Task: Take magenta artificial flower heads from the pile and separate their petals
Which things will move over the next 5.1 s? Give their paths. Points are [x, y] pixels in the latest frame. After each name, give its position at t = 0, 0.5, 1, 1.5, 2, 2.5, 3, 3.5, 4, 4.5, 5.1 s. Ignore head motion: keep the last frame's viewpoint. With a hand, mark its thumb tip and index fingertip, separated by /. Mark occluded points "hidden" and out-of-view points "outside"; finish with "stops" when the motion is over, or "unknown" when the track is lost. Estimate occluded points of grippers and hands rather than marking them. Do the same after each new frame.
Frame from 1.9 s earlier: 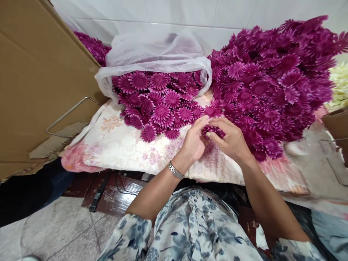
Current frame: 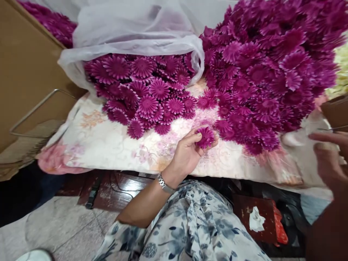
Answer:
magenta artificial flower head (petal stack): [206, 137] [200, 141] [199, 139] [197, 142] [196, 148] [197, 149] [186, 147] [200, 146] [202, 144] [203, 148] [202, 150]
magenta petal layer: hidden hidden hidden hidden hidden [208, 145] [220, 127] stops
left hand: [203, 135]/[206, 129] [197, 136]/[203, 128] [194, 135]/[197, 132] [193, 135]/[197, 131] [195, 144]/[201, 135] [194, 146]/[197, 136] [183, 142]/[186, 136] [205, 142]/[204, 135] [204, 140]/[204, 132] [206, 153]/[208, 135] [205, 152]/[208, 138]
right hand: [307, 146]/[305, 133] [205, 160]/[200, 150] [201, 164]/[192, 155] [204, 150]/[202, 142] [200, 147]/[199, 148] [213, 143]/[212, 143] [233, 132]/[232, 128] [209, 149]/[205, 142] [228, 136]/[231, 118] [205, 154]/[205, 148] [209, 149]/[207, 149]

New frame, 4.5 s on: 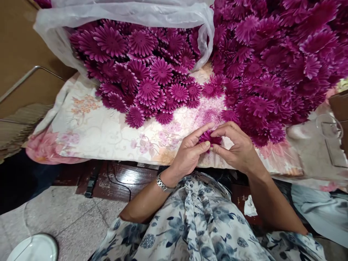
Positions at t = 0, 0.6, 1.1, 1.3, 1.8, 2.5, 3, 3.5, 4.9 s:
magenta artificial flower head (petal stack): [209, 138] [209, 141] [206, 138] [207, 139] [206, 148] [206, 150] [202, 149] [208, 142] [206, 133]
magenta petal layer: hidden hidden [225, 137] [231, 135] [220, 136] [223, 137] [218, 138] hidden hidden
left hand: [214, 143]/[215, 125] [213, 143]/[216, 128] [205, 137]/[208, 125] [205, 136]/[208, 126] [214, 141]/[213, 143] [216, 142]/[216, 143] [206, 138]/[207, 142] [212, 136]/[210, 138] [207, 134]/[201, 130]
right hand: [211, 145]/[212, 138] [216, 140]/[214, 140] [228, 134]/[226, 134] [233, 132]/[230, 131] [224, 133]/[222, 134] [219, 140]/[221, 141] [229, 132]/[223, 132] [239, 117]/[248, 95] [206, 139]/[212, 129]

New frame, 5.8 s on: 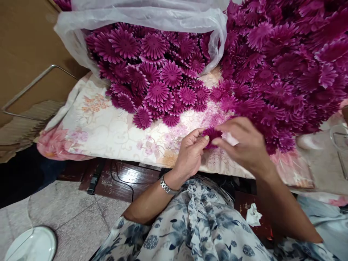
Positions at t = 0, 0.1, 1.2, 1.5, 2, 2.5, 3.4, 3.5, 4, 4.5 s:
magenta artificial flower head (petal stack): [211, 137] [210, 139] [211, 141] [211, 139] [211, 137] [212, 141] [204, 137] [203, 137] [211, 136] [215, 142]
left hand: [213, 137]/[212, 132] [214, 138]/[214, 133] [214, 137]/[215, 135] [216, 135]/[216, 133] [213, 132]/[212, 129] [217, 140]/[218, 136] [202, 134]/[202, 130] [202, 134]/[203, 130] [211, 135]/[213, 129] [218, 140]/[219, 141]
right hand: [221, 132]/[222, 125] [211, 140]/[212, 137] [219, 135]/[216, 136] [212, 139]/[212, 137] [237, 113]/[236, 105] [214, 139]/[211, 137] [212, 100]/[212, 102] [220, 96]/[218, 99] [220, 128]/[219, 121] [219, 139]/[215, 137]

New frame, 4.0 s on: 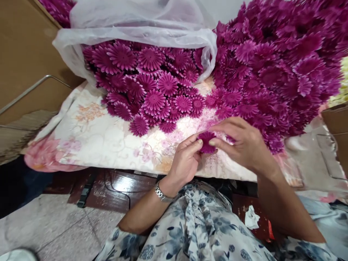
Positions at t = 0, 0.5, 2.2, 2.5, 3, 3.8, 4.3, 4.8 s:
magenta artificial flower head (petal stack): [207, 142] [211, 148] [221, 144] [218, 144] [210, 148] [212, 144] stops
left hand: [207, 141]/[208, 135] [213, 146]/[214, 146] [219, 143]/[214, 136] [217, 142]/[213, 137] [214, 147]/[211, 140] [219, 143]/[216, 137] [216, 145]/[214, 139] [215, 146]/[210, 141]
right hand: [215, 135]/[214, 127] [214, 145]/[210, 143] [312, 144]/[320, 137] [239, 149]/[233, 143] [218, 141]/[216, 140] [215, 143]/[215, 144] [214, 145]/[216, 143] [273, 108]/[286, 94]

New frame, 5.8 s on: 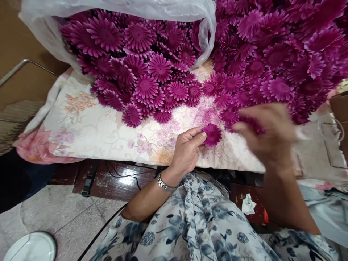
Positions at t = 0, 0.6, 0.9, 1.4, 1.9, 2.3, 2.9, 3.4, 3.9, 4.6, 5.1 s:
magenta artificial flower head (petal stack): [212, 135] [214, 136] [217, 135] [215, 135] [214, 140] [216, 144] [216, 143] [216, 142] [215, 141] stops
magenta petal layer: hidden [307, 72] [285, 85] hidden hidden hidden hidden hidden hidden hidden hidden
left hand: [213, 134]/[210, 130] [216, 134]/[212, 132] [220, 133]/[216, 131] [216, 134]/[212, 134] [220, 141]/[218, 139] [219, 145]/[217, 141] [220, 145]/[219, 142] [221, 144]/[221, 140] [219, 141]/[218, 140] [217, 141]/[215, 139] [216, 143]/[211, 142]
right hand: [236, 121]/[244, 111] [301, 86]/[303, 83] [232, 130]/[234, 126] [280, 97]/[284, 88] [213, 143]/[217, 140] [228, 138]/[226, 140] [221, 142]/[220, 143] [217, 146]/[219, 143] [229, 141]/[234, 131] [228, 140]/[232, 129] [234, 137]/[233, 134]

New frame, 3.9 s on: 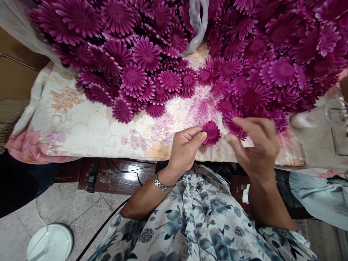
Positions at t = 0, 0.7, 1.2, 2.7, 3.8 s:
left hand: [215, 133]/[214, 133] [213, 134]/[211, 131] [212, 135]/[207, 134] [209, 133]/[207, 132] [206, 130]/[201, 136]
right hand: [227, 133]/[232, 122] [225, 132]/[229, 120] [232, 128]/[231, 125] [215, 136]/[218, 132] [222, 133]/[218, 134]

